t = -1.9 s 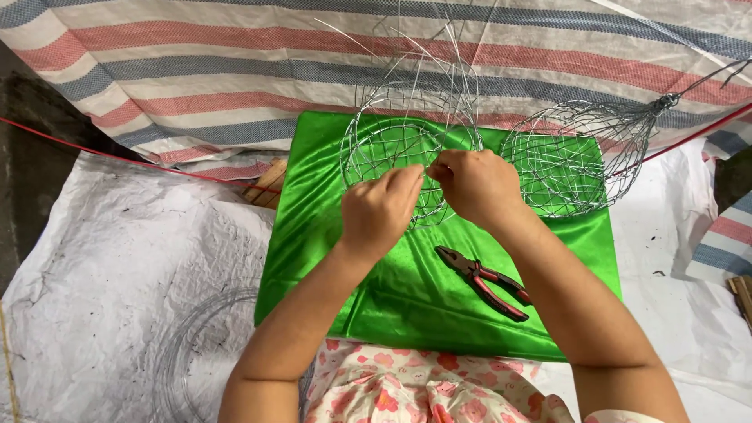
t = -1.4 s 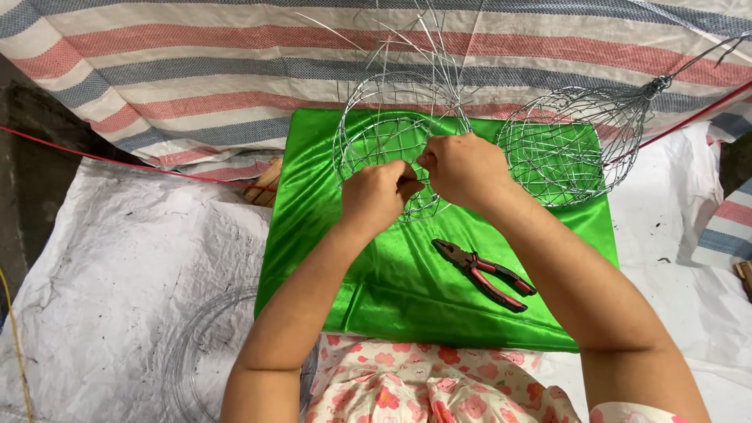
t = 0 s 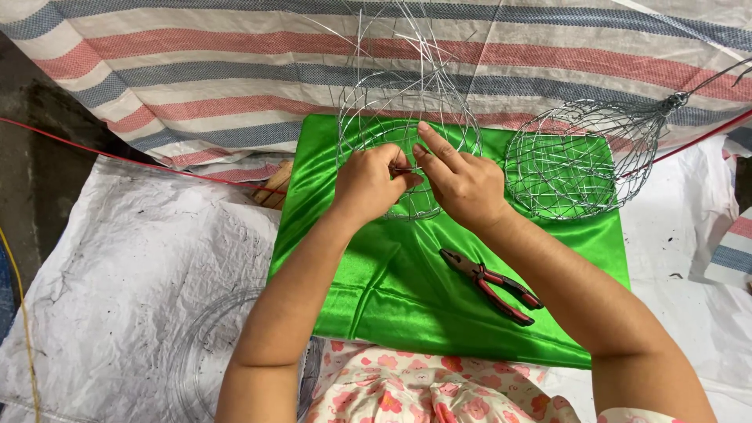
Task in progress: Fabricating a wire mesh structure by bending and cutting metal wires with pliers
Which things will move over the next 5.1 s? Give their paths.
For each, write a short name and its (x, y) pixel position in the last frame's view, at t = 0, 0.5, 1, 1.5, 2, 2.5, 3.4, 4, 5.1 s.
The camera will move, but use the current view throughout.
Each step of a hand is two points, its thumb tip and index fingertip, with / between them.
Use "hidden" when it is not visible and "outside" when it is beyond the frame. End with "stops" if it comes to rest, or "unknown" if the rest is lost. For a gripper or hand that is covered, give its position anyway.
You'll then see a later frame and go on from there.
left hand: (413, 178)/(402, 176) (411, 183)/(403, 181) (421, 192)/(414, 187) (428, 203)/(417, 189) (421, 195)/(415, 191) (420, 196)/(417, 191) (426, 207)/(431, 172) (425, 202)/(432, 179) (432, 203)/(436, 181)
right hand: (429, 155)/(419, 148) (436, 163)/(416, 152) (441, 130)/(434, 114) (435, 142)/(429, 135) (451, 173)/(425, 141) (440, 179)/(423, 168) (473, 198)/(468, 182) (446, 185)/(436, 162) (435, 190)/(432, 186)

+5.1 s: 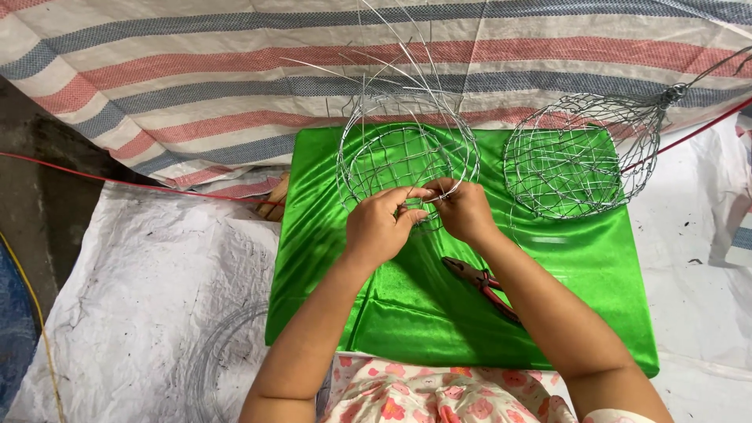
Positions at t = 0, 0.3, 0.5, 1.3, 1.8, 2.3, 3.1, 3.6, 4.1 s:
left hand: (422, 215)/(424, 193) (427, 218)/(423, 202) (427, 219)/(421, 204) (425, 214)/(419, 210) (426, 212)/(420, 211) (429, 216)/(407, 176) (424, 234)/(423, 218) (419, 242)/(424, 224) (421, 230)/(426, 228)
right hand: (429, 198)/(425, 194) (430, 184)/(424, 183) (429, 186)/(427, 181) (424, 190)/(422, 188) (441, 190)/(436, 179) (451, 231)/(455, 212) (430, 210)/(422, 198) (434, 210)/(425, 205) (428, 213)/(420, 200)

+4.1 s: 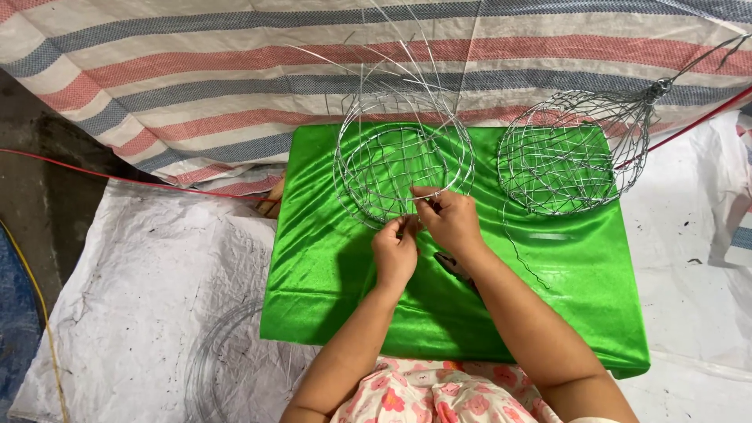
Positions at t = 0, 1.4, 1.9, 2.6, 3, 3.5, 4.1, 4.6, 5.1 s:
open wire basket frame with loose wire ends: (403, 150) (407, 145) (407, 143) (411, 148) (415, 154) (422, 157) (428, 155) stops
left hand: (414, 223)/(419, 222) (402, 205)/(411, 206) (410, 204)/(417, 210) (412, 204)/(426, 225) (406, 204)/(417, 222) (402, 210)/(406, 200) (402, 207)/(411, 220) (408, 208)/(415, 221) (408, 206)/(418, 222)
right hand: (421, 206)/(414, 193) (420, 215)/(430, 190) (425, 206)/(419, 188) (431, 194)/(431, 191) (430, 196)/(425, 200) (425, 205)/(413, 212) (412, 224)/(413, 210) (419, 213)/(419, 216) (426, 220)/(423, 225)

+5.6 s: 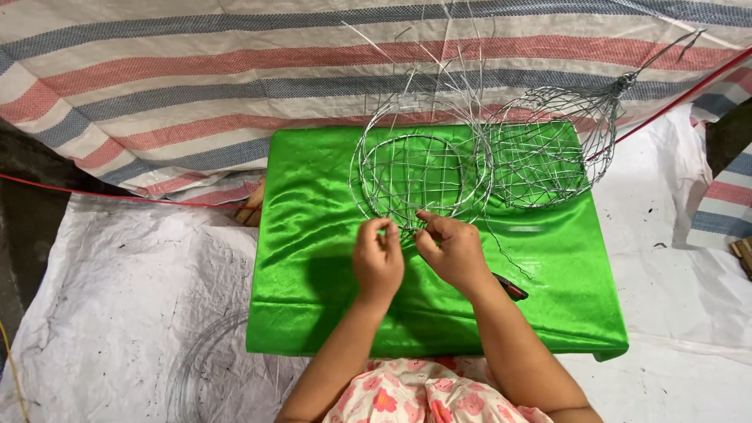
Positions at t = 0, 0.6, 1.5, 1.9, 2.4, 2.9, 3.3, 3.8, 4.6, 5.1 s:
open wire basket frame with loose wire ends: (422, 156) (432, 155) (431, 156) (432, 150) (433, 152) (428, 154) (425, 158) (435, 155) (423, 148) (418, 141)
left hand: (393, 224)/(390, 223) (425, 225)/(415, 198) (430, 198)/(413, 205) (438, 189)/(416, 202) (441, 188)/(422, 194) (437, 189)/(419, 197) (420, 209)/(416, 197) (445, 203)/(430, 212) (440, 176)/(431, 187) (422, 149)/(408, 173)
right hand: (419, 234)/(429, 248) (431, 232)/(436, 242) (427, 220)/(419, 221) (414, 231)/(411, 238) (401, 271)/(397, 268) (420, 230)/(421, 225) (412, 229)/(408, 231) (439, 186)/(447, 189) (431, 130)/(436, 129) (458, 171)/(468, 129)

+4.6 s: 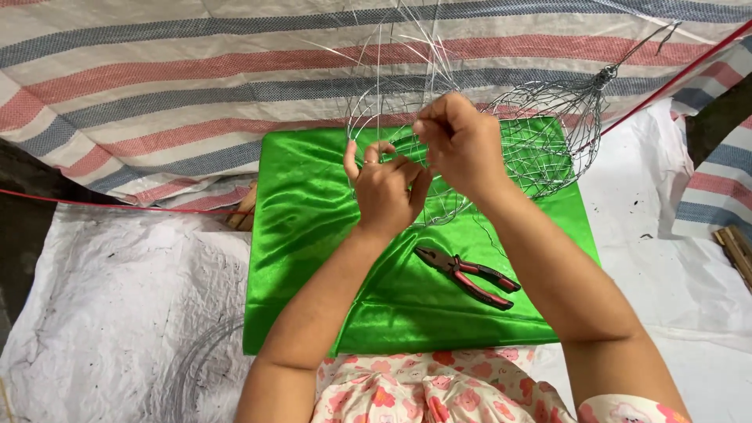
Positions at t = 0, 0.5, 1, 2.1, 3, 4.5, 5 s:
open wire basket frame with loose wire ends: (411, 141) (406, 134) (410, 128) (391, 133) (369, 121) (373, 107) (380, 114)
left hand: (429, 168)/(421, 179) (410, 142)/(397, 167) (412, 135)/(398, 158) (358, 115)/(355, 133) (372, 145)/(368, 125) (411, 153)/(382, 151) (355, 104)/(348, 90)
right hand: (419, 123)/(424, 122) (447, 163)/(455, 121) (429, 158)/(428, 127) (415, 191)/(419, 184) (450, 183)/(453, 159) (407, 175)/(401, 175) (418, 184)/(413, 179)

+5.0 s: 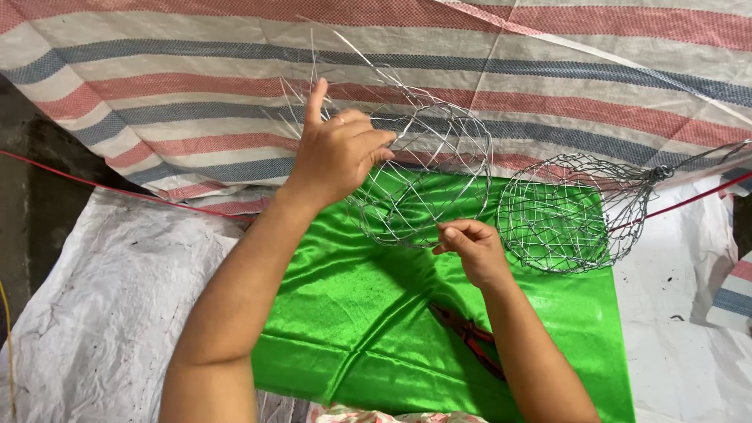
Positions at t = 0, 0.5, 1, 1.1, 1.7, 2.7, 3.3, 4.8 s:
open wire basket frame with loose wire ends: (417, 161) (421, 166) (427, 168) (428, 164) (431, 166) (445, 176) (446, 181) (438, 207)
red and black pliers: (469, 333) (469, 333) (469, 333) (469, 333) (469, 333) (472, 276) (493, 245) (486, 244)
left hand: (395, 152)/(391, 137) (401, 167)/(388, 166) (400, 163)/(386, 164) (400, 160)/(385, 162) (404, 155)/(398, 158) (442, 187)/(428, 186) (447, 201)/(431, 195) (449, 243)/(452, 237)
right hand: (446, 231)/(441, 225) (467, 231)/(461, 227) (472, 237)/(467, 225) (484, 260)/(486, 236) (479, 359)/(480, 339) (471, 302)/(453, 269) (502, 272)/(495, 236) (485, 258)/(488, 216)

